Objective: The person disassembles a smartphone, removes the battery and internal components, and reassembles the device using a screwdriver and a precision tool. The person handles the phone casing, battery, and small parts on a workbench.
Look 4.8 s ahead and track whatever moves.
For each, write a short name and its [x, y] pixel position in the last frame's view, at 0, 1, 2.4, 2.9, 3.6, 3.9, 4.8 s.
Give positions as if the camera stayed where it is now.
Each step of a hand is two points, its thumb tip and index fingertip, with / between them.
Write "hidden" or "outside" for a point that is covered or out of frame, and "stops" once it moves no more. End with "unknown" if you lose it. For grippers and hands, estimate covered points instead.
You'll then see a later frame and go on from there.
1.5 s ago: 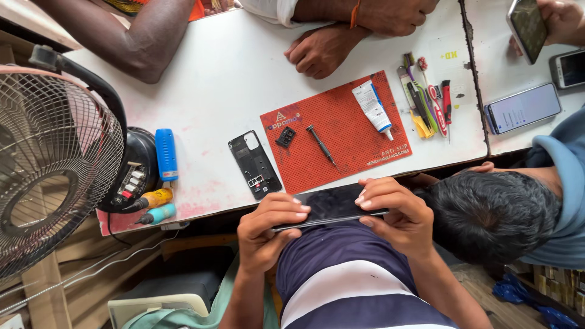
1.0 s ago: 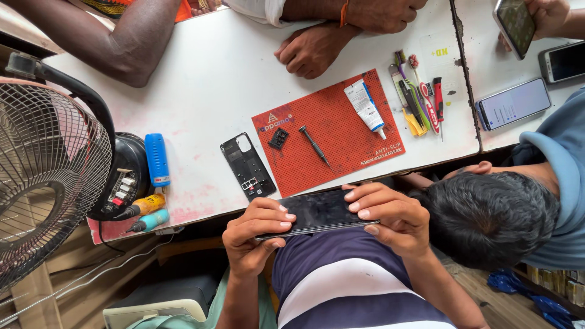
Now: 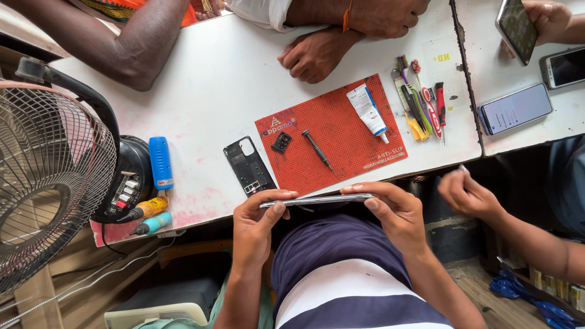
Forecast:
smartphone with back removed: [316, 200] [311, 197] [349, 126] [344, 119] stops
precision screwdriver: [317, 150] [317, 150] [419, 152] [411, 141] [381, 109] [362, 92] [409, 171]
small black camera cover plate: [282, 143] [282, 143] [282, 143] [297, 118] [326, 98] [329, 86] [316, 53]
left hand: [283, 205]/[287, 196] [275, 182]/[285, 177] [357, 99]/[326, 81] [289, 134]/[286, 132] [316, 107]/[324, 106] [320, 102]/[327, 99] unknown
right hand: [367, 202]/[358, 189] [341, 207]/[332, 192] [412, 165]/[414, 152] [400, 152]/[412, 135] [363, 115]/[365, 97] [341, 103]/[341, 94] [408, 102]/[389, 125]

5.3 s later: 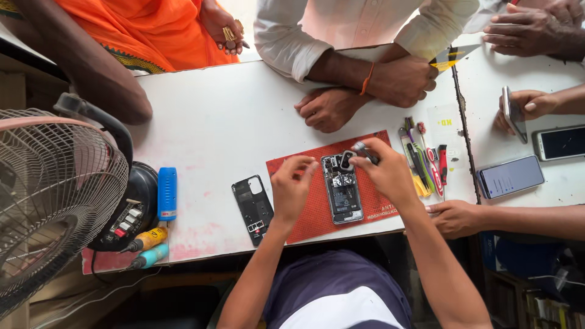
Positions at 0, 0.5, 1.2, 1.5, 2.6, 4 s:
precision screwdriver: [367, 154] [353, 120] [348, 123] [345, 125] [345, 134] [403, 180]
small black camera cover plate: [347, 161] [331, 122] [329, 121] [327, 121] [329, 117] [337, 150]
left hand: [320, 163]/[317, 161] [328, 143]/[324, 132] [333, 139]/[328, 130] [332, 138]/[327, 129] [330, 136]/[329, 130] [263, 207]/[259, 203]
right hand: [353, 160]/[359, 148] [334, 123]/[334, 116] [331, 125]/[336, 118] [330, 124]/[335, 119] [338, 131]/[332, 121] [399, 184]/[424, 163]

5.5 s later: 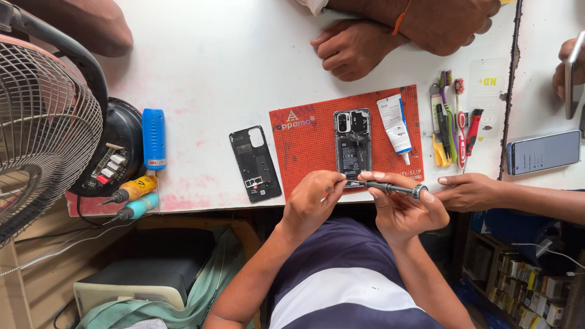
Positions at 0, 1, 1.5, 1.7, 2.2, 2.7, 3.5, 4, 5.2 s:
precision screwdriver: [388, 187] [386, 140] [362, 93] [350, 87] [346, 83] [346, 87] [355, 92] [358, 94] [369, 133]
left hand: [345, 182]/[336, 178] [348, 145]/[342, 141] [332, 107]/[331, 102] [321, 108]/[329, 95] [324, 105]/[330, 93] [348, 125]/[343, 106] [361, 128]/[348, 103] [363, 136]/[350, 112] [276, 146]/[274, 146]
right hand: [374, 188]/[418, 191] [365, 136]/[415, 132] [351, 92]/[377, 72] [339, 85]/[357, 64] [335, 80]/[350, 58] [334, 82]/[349, 67] [341, 84]/[363, 73] [354, 87]/[371, 78] [376, 132]/[400, 129]

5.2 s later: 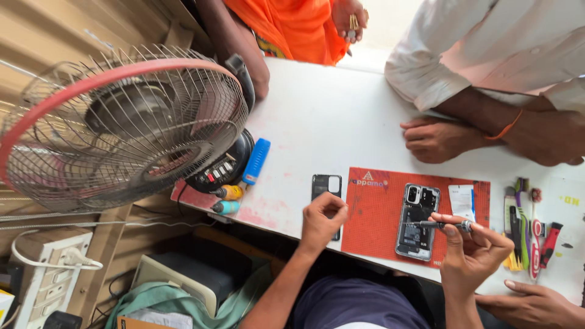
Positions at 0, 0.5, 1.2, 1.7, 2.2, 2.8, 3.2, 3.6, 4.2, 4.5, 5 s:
precision screwdriver: [441, 225] [446, 267] [455, 271] [446, 236] [446, 205] [438, 197] [439, 200] [442, 205] stops
left hand: [346, 208]/[344, 208] [400, 254]/[397, 248] [409, 255]/[395, 252] [416, 231]/[409, 225] [404, 208]/[420, 199] [409, 207]/[414, 196] [414, 225]/[412, 209] [414, 225]/[414, 211] [417, 230]/[418, 214] [392, 236]/[390, 225] [325, 230]/[322, 228]
right hand: [449, 226]/[476, 230] [462, 277]/[499, 286] [470, 279]/[510, 290] [454, 237]/[492, 243] [438, 188]/[463, 189] [431, 188]/[455, 187] [426, 190]/[451, 189] [430, 188]/[454, 188] [437, 196]/[462, 197] [438, 201]/[465, 199] [439, 205]/[465, 204]

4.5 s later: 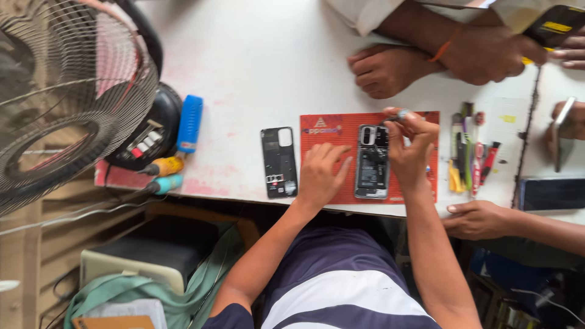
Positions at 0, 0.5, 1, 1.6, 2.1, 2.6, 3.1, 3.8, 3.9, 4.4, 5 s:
precision screwdriver: [397, 117] [394, 120] [415, 140] [395, 187] [391, 186] [389, 186] [393, 184] [371, 153] [371, 153] [370, 151] [382, 149]
left hand: [348, 159]/[345, 149] [285, 166]/[283, 165] [311, 166]/[308, 165] [347, 178]/[344, 174] [346, 179]/[343, 175] [345, 180]/[342, 176] [346, 177]/[347, 176] [345, 153]/[351, 147] [346, 153]/[351, 148] [345, 151]/[349, 146] [257, 158]/[255, 156]
right hand: [387, 116]/[409, 110] [388, 121]/[410, 115] [408, 140]/[441, 140] [398, 188]/[433, 190] [392, 190]/[427, 191] [391, 189]/[426, 192] [388, 184]/[427, 187] [358, 148]/[379, 141] [358, 148]/[381, 142] [356, 146]/[379, 142] [370, 149]/[390, 146]

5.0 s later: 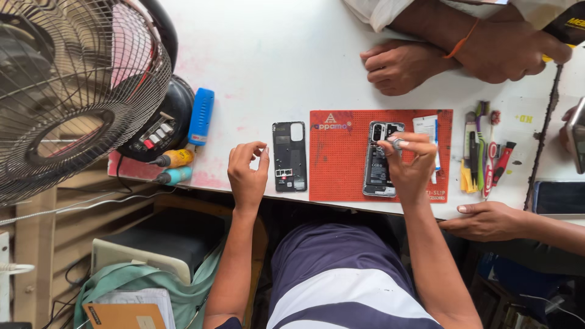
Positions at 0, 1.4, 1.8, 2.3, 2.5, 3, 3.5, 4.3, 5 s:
precision screwdriver: [393, 143] [400, 144] [417, 179] [415, 182] [416, 180] [420, 182] [417, 173] [425, 171] [429, 210]
left hand: [268, 150]/[265, 148] [306, 149]/[303, 149] [365, 165]/[361, 159] [369, 170]/[365, 164] [368, 169]/[365, 163] [368, 169]/[366, 164] [366, 167]/[363, 162] [377, 164]/[366, 159] [380, 185]/[358, 186]
right hand: [381, 144]/[402, 141] [405, 144]/[426, 143] [434, 183]/[467, 186] [428, 186]/[463, 190] [426, 184]/[463, 190] [430, 185]/[470, 189] [423, 175]/[459, 180] [434, 177]/[473, 184] [432, 215]/[473, 232]

